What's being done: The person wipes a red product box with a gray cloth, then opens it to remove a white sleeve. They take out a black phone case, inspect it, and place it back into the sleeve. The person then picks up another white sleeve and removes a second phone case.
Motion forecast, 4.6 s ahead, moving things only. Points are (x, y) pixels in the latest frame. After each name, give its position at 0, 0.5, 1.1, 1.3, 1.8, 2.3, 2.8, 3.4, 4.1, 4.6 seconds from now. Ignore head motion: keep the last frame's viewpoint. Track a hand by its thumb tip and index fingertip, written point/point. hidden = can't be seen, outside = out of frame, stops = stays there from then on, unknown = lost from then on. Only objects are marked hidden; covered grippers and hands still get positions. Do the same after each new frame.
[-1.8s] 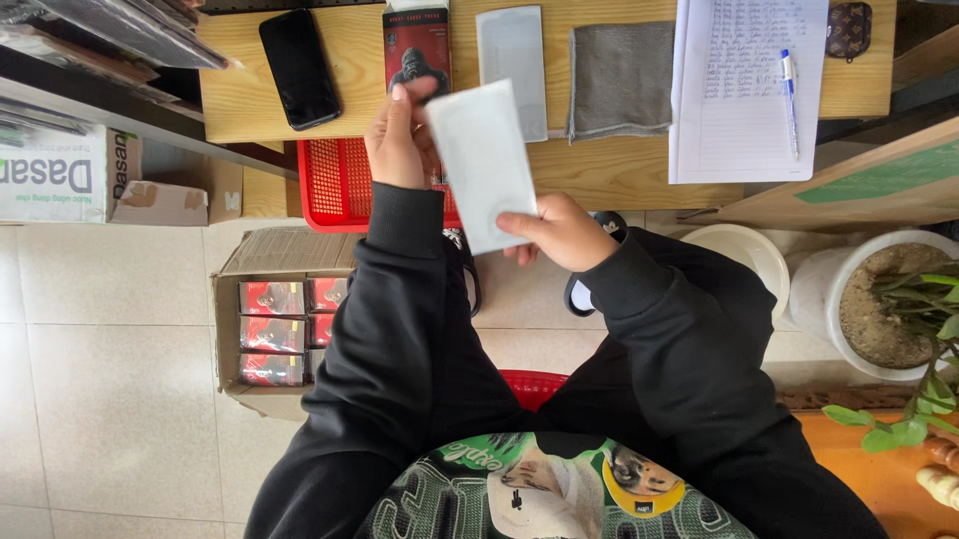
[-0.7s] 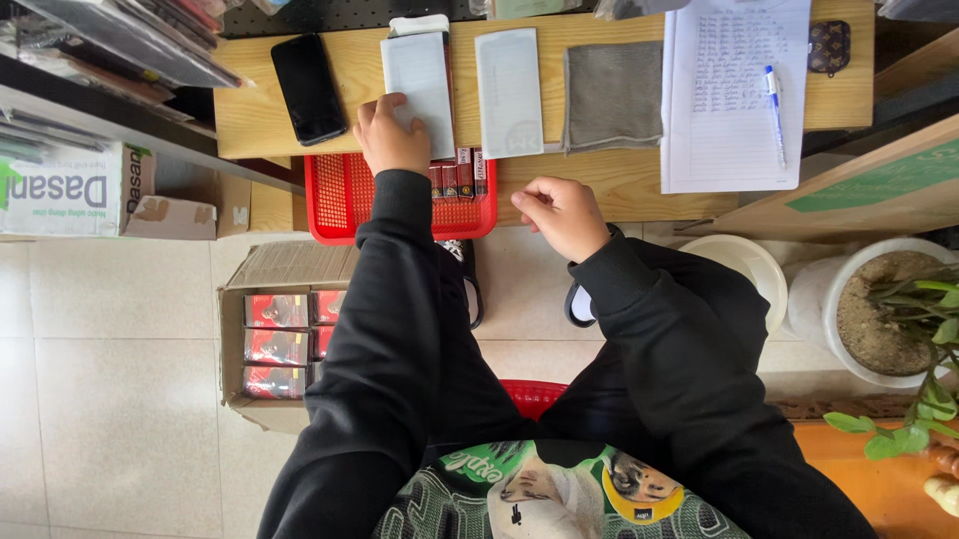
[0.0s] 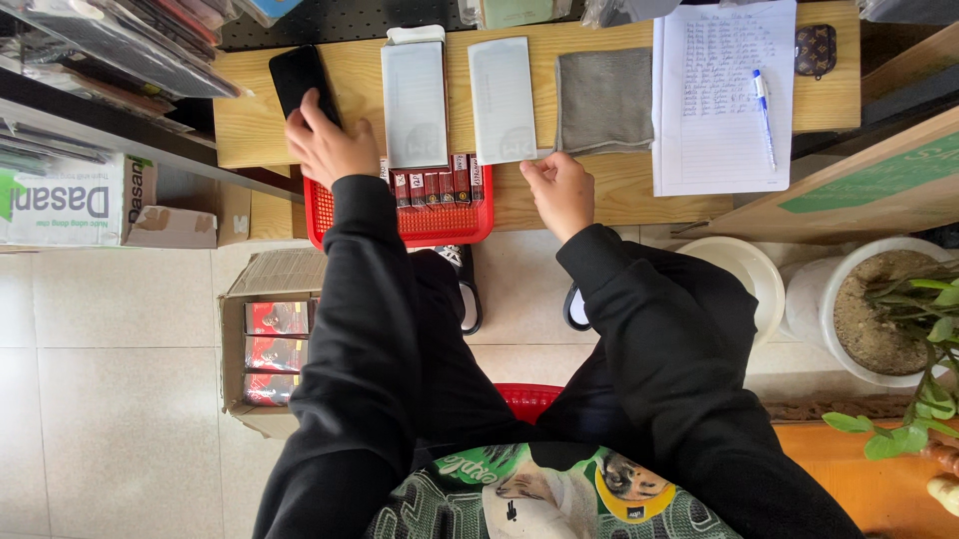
white paper sleeve: (502, 100) (501, 102) (502, 104) (506, 105) (509, 109) (528, 121) (494, 152) (495, 160) stops
left hand: (362, 135)/(313, 100) (349, 137)/(270, 106) (348, 133)/(267, 103) (352, 127)/(268, 96) (352, 135)/(275, 106) (371, 127)/(294, 126) (445, 140)/(527, 130) (451, 135)/(546, 141) (443, 131)/(548, 140) (447, 131)/(541, 136)
right hand: (525, 171)/(533, 185) (517, 160)/(536, 168) (530, 154)/(536, 162) (541, 155)/(546, 162) (545, 156)/(555, 151) (532, 201)/(525, 183) (534, 222)/(524, 210) (513, 217)/(515, 226) (507, 229)/(507, 222) (511, 234)/(515, 222)

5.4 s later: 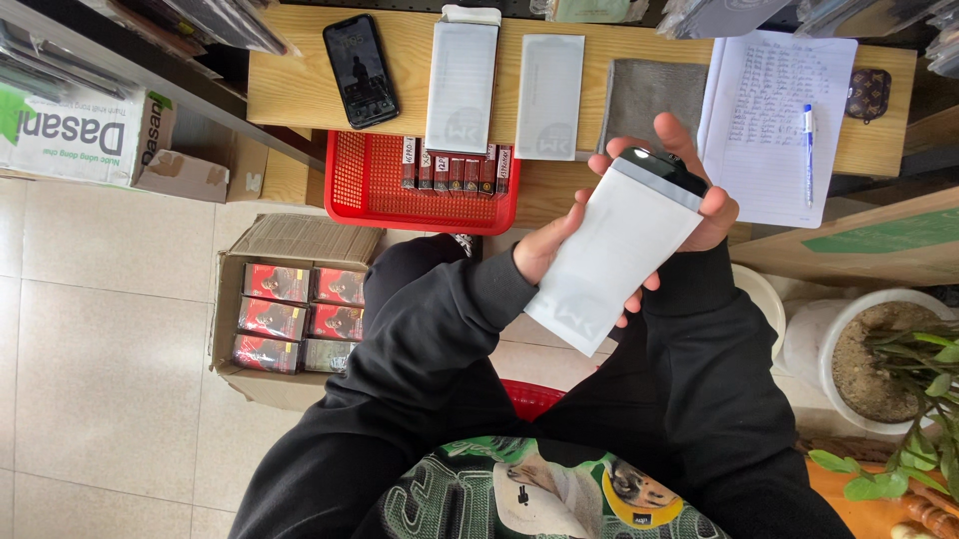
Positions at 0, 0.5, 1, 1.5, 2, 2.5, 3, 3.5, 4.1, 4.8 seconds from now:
white paper sleeve: (614, 260) (606, 263) (582, 255) (590, 267) (592, 282) (588, 280) (587, 291) (588, 293) (585, 286) (571, 312)
black screen protector: (656, 169) (649, 162) (627, 164) (659, 162) (744, 148) (666, 168) (765, 154) (745, 159) stops
left hand: (580, 205)/(659, 265) (575, 203)/(655, 251) (576, 214)/(634, 262) (582, 239)/(643, 261) (593, 268)/(640, 298) (585, 262)/(647, 276) (588, 285)/(647, 291) (581, 300)/(645, 300) (584, 277)/(650, 277) (585, 292)/(645, 297)
right hand: (720, 201)/(663, 120) (711, 183)/(662, 121) (649, 173)/(649, 179) (708, 141)/(667, 118) (839, 111)/(774, 90) (733, 124)/(663, 127) (899, 116)/(838, 92) (874, 106)/(807, 87) (881, 106)/(812, 90) (885, 101)/(811, 87)

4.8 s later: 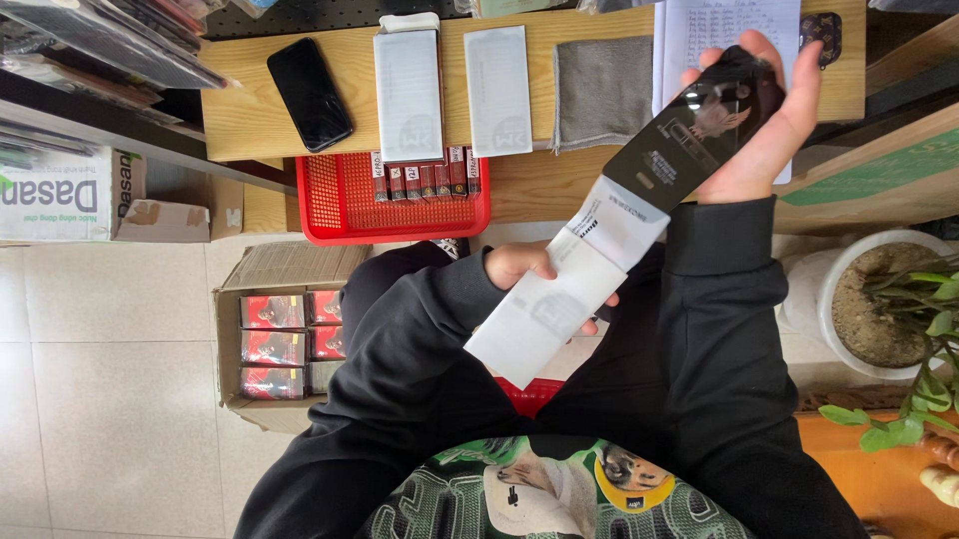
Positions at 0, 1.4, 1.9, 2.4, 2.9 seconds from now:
white paper sleeve: (545, 307) (482, 208) (458, 201) (504, 221) (460, 202)
black screen protector: (695, 130) (486, 178) (458, 164) (509, 206) (454, 161)
left hand: (555, 286)/(618, 282) (439, 147)/(504, 136) (399, 126)/(482, 119) (480, 164)/(545, 170) (398, 125)/(492, 122)
right hand: (817, 55)/(745, 51) (498, 258)/(467, 195) (468, 300)/(432, 253) (549, 203)/(522, 137) (458, 319)/(422, 263)

